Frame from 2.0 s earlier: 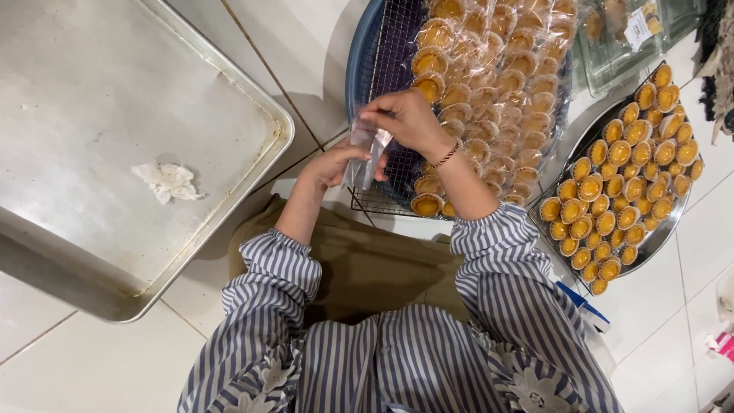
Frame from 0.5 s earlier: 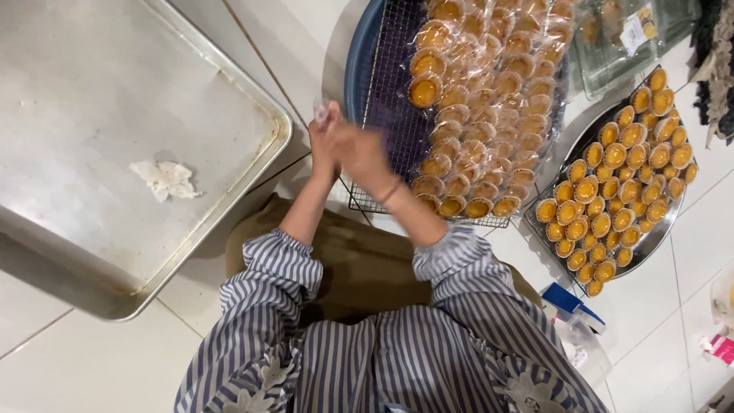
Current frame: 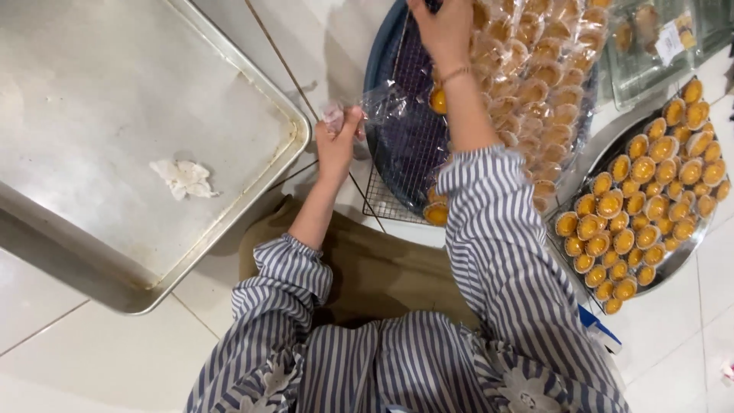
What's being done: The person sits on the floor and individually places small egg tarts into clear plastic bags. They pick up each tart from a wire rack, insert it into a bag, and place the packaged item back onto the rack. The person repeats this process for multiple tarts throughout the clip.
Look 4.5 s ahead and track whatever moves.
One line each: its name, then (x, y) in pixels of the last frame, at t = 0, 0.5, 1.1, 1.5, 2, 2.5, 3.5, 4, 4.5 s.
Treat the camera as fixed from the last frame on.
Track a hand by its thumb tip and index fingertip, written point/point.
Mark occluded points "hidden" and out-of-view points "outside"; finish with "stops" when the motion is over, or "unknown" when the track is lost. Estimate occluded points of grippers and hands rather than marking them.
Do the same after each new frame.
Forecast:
stack of clear plastic bags: (337, 119) (331, 116) (347, 141) (359, 198) (375, 224) (384, 233) (364, 216) (334, 140) (343, 123)
small egg tart: hidden hidden (411, 128) (401, 167) (434, 127) (442, 113) stops
clear plastic bag: (384, 106) (381, 104) (388, 132) (401, 166) (436, 123) (442, 110) stops
clear plastic bag: hidden hidden hidden hidden hidden (385, 197) (383, 191) (381, 144) (389, 135)
left hand: (357, 110)/(361, 118) (357, 108)/(358, 114) (376, 137)/(374, 137) (393, 181)/(381, 172) (377, 200)/(385, 188) (394, 210)/(414, 219) (381, 207)/(376, 210) (348, 133)/(346, 156) (365, 114)/(362, 133)

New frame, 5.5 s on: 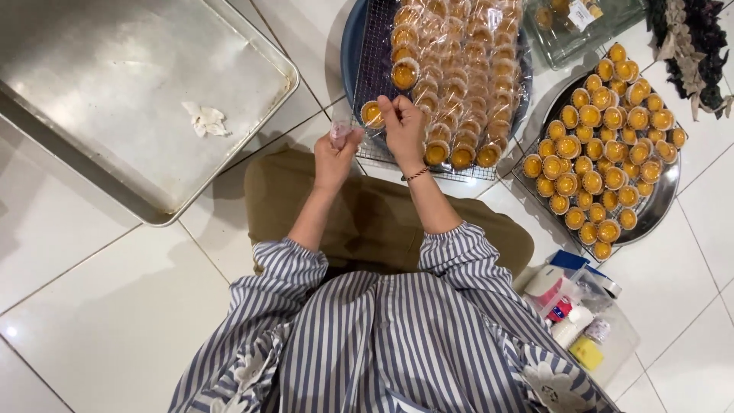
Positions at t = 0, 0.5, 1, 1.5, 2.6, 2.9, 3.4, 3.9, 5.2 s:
stack of clear plastic bags: (341, 133) (294, 138) (297, 135) (309, 150) (333, 88) (327, 94) (325, 129) (340, 142) (343, 174)
small egg tart: (373, 114) (377, 116) (374, 116) (361, 131) (402, 100) stops
clear plastic bag: (366, 122) (338, 132) (345, 124) (360, 130) (401, 98) stops
round blue tray: (436, 63) (436, 63) (436, 63) (436, 63) (436, 73) (428, 74) (413, 73) (404, 47) (428, 61)
wire rack of bagged tarts: (445, 73) (445, 73) (445, 73) (445, 73) (442, 74) (431, 75) (415, 67) (402, 45) (423, 47)
round steel tray: (606, 156) (606, 156) (606, 156) (606, 156) (606, 156) (606, 156) (606, 156) (606, 156) (577, 183)
wire rack of unwrapped tarts: (602, 150) (602, 150) (602, 150) (602, 150) (602, 150) (602, 150) (602, 150) (602, 150) (563, 182)
left hand: (359, 131)/(357, 142) (312, 125)/(317, 130) (316, 121)/(319, 127) (335, 134)/(333, 126) (350, 90)/(332, 93) (341, 92)/(335, 94) (348, 127)/(328, 127) (359, 134)/(335, 145) (349, 156)/(342, 160)
right hand: (381, 96)/(386, 116) (369, 126)/(377, 95) (372, 125)/(371, 95) (379, 120)/(378, 117) (508, 132)/(513, 133) (517, 154)/(497, 165) (514, 105)/(501, 128) (519, 39)/(508, 68) (564, 237)/(558, 236)

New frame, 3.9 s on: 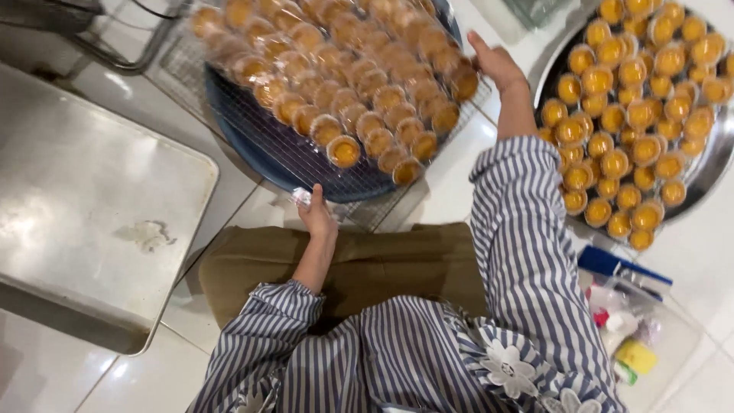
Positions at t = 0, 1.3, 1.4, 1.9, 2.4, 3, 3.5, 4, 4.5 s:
stack of clear plastic bags: (303, 197) (312, 236) (310, 239) (312, 242) (314, 238) (318, 239) (318, 240) (316, 241) (366, 254)
round blue tray: (333, 83) (318, 66) stops
wire rack of bagged tarts: (333, 76) (313, 50) stops
round steel tray: (637, 115) (607, 163) (605, 162) (595, 163) (596, 186) (598, 173) (593, 173) (580, 164) (564, 195)
wire rack of unwrapped tarts: (633, 112) (588, 167) (584, 166) (576, 159) (578, 177) (575, 165) (561, 164) (552, 161) (544, 189)
left hand: (318, 187)/(302, 197) (311, 217)/(308, 220) (309, 221)/(305, 224) (312, 222)/(308, 224) (315, 220)/(311, 223) (318, 219)/(315, 221) (317, 222)/(314, 225) (315, 222)/(312, 224) (354, 232)/(366, 225)
right hand: (469, 31)/(470, 60) (591, 229)/(584, 226) (572, 226)/(574, 226) (549, 217)/(554, 216) (589, 236)/(579, 234) (578, 224)/(574, 225) (537, 222)/(537, 223) (535, 231)/(533, 231) (530, 262)/(527, 262)

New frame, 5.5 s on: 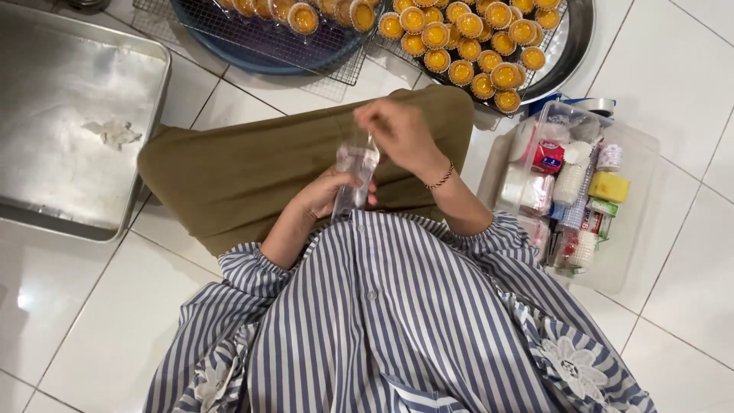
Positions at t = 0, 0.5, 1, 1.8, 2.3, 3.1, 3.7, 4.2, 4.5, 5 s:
stack of clear plastic bags: (352, 184) (302, 169) (281, 169) (390, 103) (350, 97) (331, 95) (321, 91) (259, 104) (234, 112) (274, 117)
small egg tart: (505, 76) (505, 76) (505, 76) (505, 76) (503, 74) (507, 82) (436, 70) (316, 73) (276, 81) (303, 42)
clear plastic bag: (362, 151) (344, 153) (296, 172) (421, 90) (389, 92) (371, 81) (360, 75) (294, 79) (271, 78) (299, 39)
left hand: (361, 181)/(371, 173) (317, 147)/(321, 149) (311, 163)/(309, 172) (414, 107)/(408, 109) (371, 90)/(370, 96) (350, 80)/(349, 89) (339, 70)/(342, 83) (276, 82)/(278, 91) (248, 87)/(250, 84) (270, 91)/(278, 88)
right hand: (363, 125)/(359, 122) (364, 138)/(366, 140) (309, 181)/(311, 169) (443, 67)/(436, 89) (466, 71)/(511, 69) (488, 76)/(526, 69) (426, 71)/(432, 53) (327, 62)/(316, 44) (290, 67)/(289, 60) (303, 20)/(301, 29)

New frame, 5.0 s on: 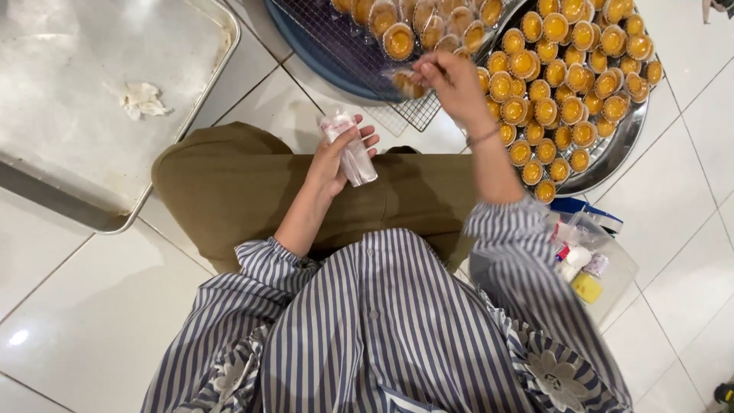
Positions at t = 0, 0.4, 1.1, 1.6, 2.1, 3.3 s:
stack of clear plastic bags: (349, 149) (346, 144) (363, 45) (343, 57) (384, 169) (396, 166)
small egg tart: (408, 83) (405, 58) (403, 58) (396, 47) (405, 43) (405, 43)
clear plastic bag: (407, 80) (403, 55) (402, 56) (394, 46) (404, 41) (404, 41)
clear plastic bag: hidden hidden hidden hidden (392, 137) (434, 171)
left hand: (357, 126)/(360, 116) (354, 126)/(356, 111) (371, 39)/(372, 46) (349, 28)/(345, 31) (392, 154)/(409, 152) (429, 169)/(418, 162)
right hand: (422, 65)/(413, 71) (402, 35)/(383, 19) (394, 75)/(419, 59) (393, 64)/(412, 52) (387, 133)/(389, 119) (462, 152)/(455, 174)

